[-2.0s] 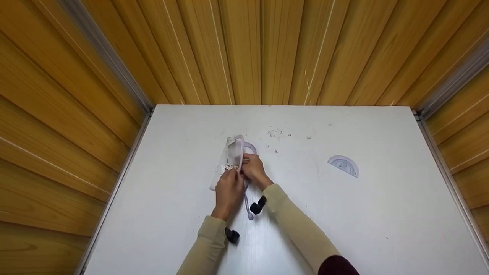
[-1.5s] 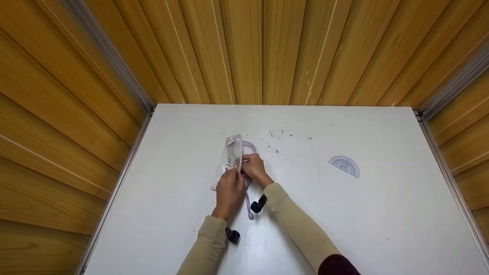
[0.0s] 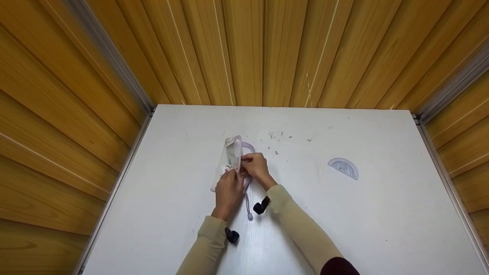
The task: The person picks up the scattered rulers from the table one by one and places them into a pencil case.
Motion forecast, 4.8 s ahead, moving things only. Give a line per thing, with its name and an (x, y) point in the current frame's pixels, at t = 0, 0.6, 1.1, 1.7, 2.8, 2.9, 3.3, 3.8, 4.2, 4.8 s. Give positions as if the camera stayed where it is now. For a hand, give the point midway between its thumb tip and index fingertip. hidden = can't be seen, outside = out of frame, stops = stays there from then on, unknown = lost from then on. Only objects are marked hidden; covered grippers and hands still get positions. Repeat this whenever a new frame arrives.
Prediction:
right hand: (244, 163) (247, 162) (248, 162) (259, 157) (294, 152) (298, 152) (313, 152) (333, 152) (346, 154) (358, 155)

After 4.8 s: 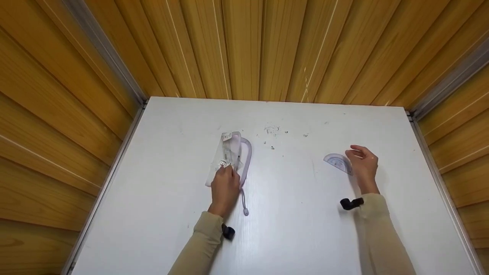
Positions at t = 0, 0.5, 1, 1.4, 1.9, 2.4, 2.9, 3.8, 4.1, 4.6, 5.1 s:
clear bluish protractor: (338, 163) (338, 163) (338, 162) (338, 162) (339, 161) (339, 161) (337, 164) (331, 169) (328, 168) (321, 165) (312, 162)
right hand: (353, 151) (352, 154) (350, 157) (347, 158) (347, 159) (346, 159) (347, 160) (342, 163) (340, 161) (332, 158) (323, 155)

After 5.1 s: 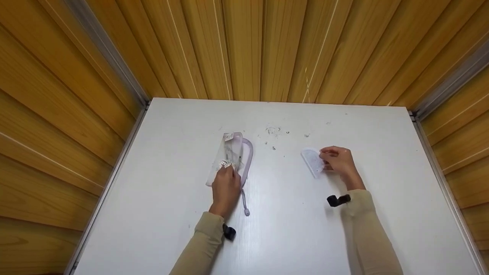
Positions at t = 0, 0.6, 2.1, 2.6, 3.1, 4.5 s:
clear bluish protractor: (313, 162) (300, 158) (272, 156) (262, 157) (254, 155) (240, 156)
right hand: (325, 155) (311, 152) (284, 150) (274, 151) (265, 151) (249, 155)

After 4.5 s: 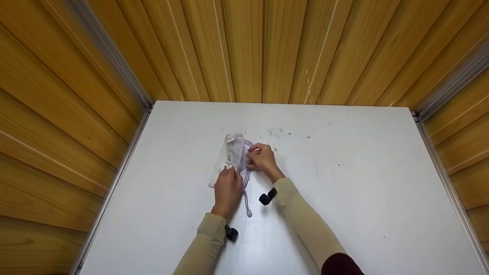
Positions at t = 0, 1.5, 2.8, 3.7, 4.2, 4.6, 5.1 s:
clear bluish protractor: (241, 157) (235, 156) (231, 157) stops

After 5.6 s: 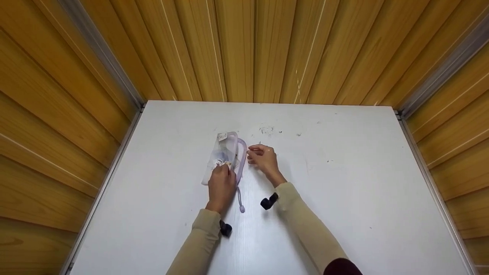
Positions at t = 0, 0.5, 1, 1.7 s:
right hand: (252, 153) (256, 153) (261, 152) (264, 151)

